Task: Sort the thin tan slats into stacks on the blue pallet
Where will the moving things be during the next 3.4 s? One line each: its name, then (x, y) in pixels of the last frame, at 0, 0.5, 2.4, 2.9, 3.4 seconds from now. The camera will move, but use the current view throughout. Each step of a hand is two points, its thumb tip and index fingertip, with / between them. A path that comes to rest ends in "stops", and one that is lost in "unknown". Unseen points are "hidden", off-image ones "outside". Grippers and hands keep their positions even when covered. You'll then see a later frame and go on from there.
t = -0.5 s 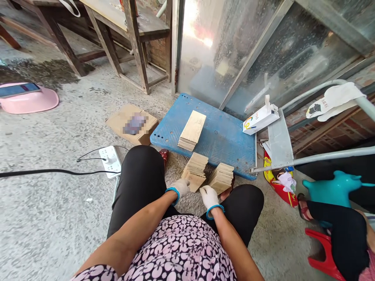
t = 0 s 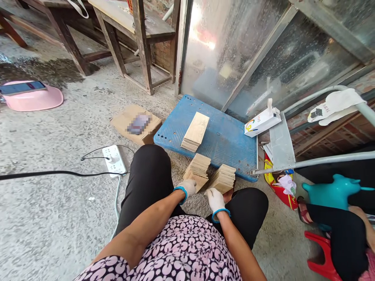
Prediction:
bunch of thin tan slats: (197, 129) (197, 129) hidden (202, 132) (203, 134)

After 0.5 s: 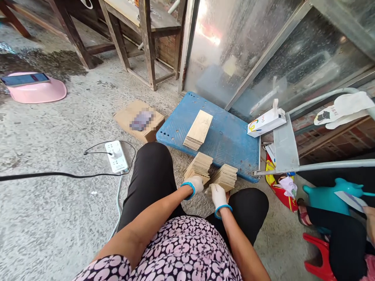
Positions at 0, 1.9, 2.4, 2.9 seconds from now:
bunch of thin tan slats: (199, 127) hidden (204, 130) (205, 132)

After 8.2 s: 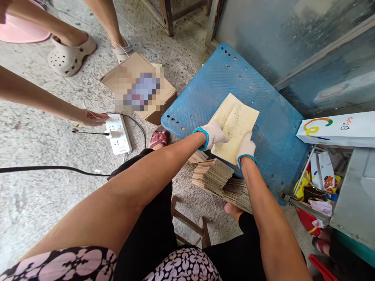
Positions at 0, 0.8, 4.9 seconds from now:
bunch of thin tan slats: (236, 131) (229, 161) hidden
bunch of thin tan slats: hidden (218, 123) (233, 131)
left hand: (227, 142)/(223, 137) (239, 165)/(241, 156) (225, 141)/(216, 135)
right hand: (250, 131)/(238, 138) (259, 174)/(257, 155) (244, 136)/(230, 139)

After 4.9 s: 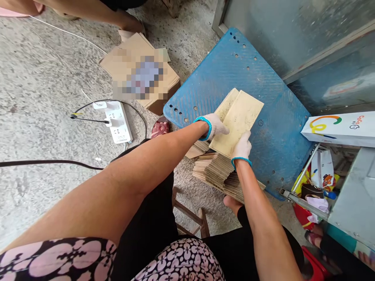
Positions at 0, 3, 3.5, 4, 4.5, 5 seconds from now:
bunch of thin tan slats: (224, 109) (227, 116) (229, 116) (232, 117) (234, 122) (236, 144)
left hand: (230, 135)/(220, 128) (204, 134)/(207, 129) (210, 132)/(209, 128) unknown
right hand: (249, 130)/(234, 133) (225, 145)/(230, 140) (227, 134)/(224, 136) (233, 130)/(229, 132) (244, 131)/(234, 139) (240, 160)/(232, 159)

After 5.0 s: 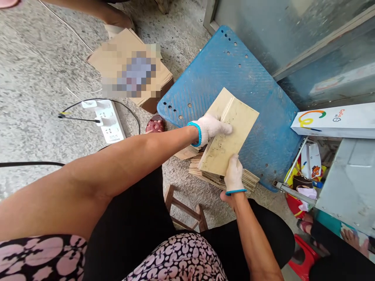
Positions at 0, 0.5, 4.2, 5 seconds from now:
bunch of thin tan slats: (230, 138) (232, 164) hidden hidden
bunch of thin tan slats: (217, 109) (217, 109) (218, 109) (226, 120)
left hand: (233, 133)/(232, 128) (227, 171)/(229, 165) (207, 129)/(200, 125) (232, 112)/(227, 117)
right hand: (235, 154)/(227, 153) (249, 175)/(250, 157) (219, 118)/(215, 123) (231, 138)/(223, 139)

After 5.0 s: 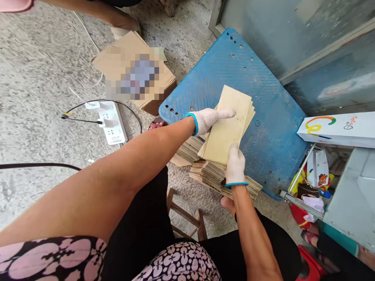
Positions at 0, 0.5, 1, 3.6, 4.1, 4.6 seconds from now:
bunch of thin tan slats: (229, 126) (222, 168) (234, 202) hidden hidden hidden
speckled thin tan slats: hidden (215, 123) (215, 123) (220, 119) (222, 120) (224, 118)
left hand: (235, 118)/(230, 122) (241, 172)/(228, 158) (227, 215)/(223, 195) unknown
right hand: (234, 144)/(225, 145) (231, 192)/(230, 177) (233, 216)/(236, 188) (216, 140)/(215, 141) unknown

